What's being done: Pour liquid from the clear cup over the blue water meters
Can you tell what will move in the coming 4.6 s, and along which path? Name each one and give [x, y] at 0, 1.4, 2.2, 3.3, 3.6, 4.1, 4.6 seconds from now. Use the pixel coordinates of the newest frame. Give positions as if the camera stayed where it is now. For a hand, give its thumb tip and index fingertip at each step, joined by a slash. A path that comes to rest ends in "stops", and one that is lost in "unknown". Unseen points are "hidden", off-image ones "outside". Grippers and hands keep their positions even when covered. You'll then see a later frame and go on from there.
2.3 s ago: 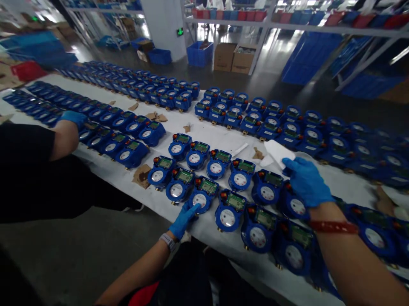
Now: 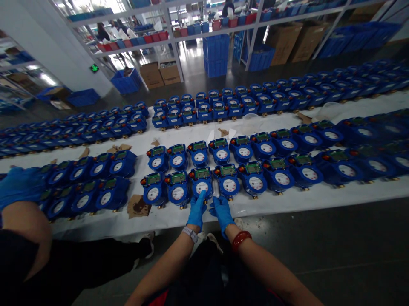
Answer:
small brown cardboard scrap: [223, 132] [223, 132] hidden [229, 117] [233, 180] [213, 204] [212, 203]
right hand: [213, 196]/[212, 198] [209, 212]/[213, 212] unknown

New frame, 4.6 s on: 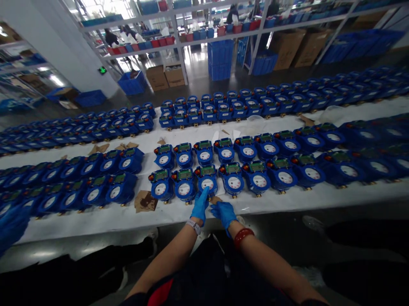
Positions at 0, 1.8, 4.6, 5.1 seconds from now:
right hand: [213, 198]/[212, 201] [213, 195]/[213, 196] [247, 213]/[243, 209] [262, 209]/[257, 206]

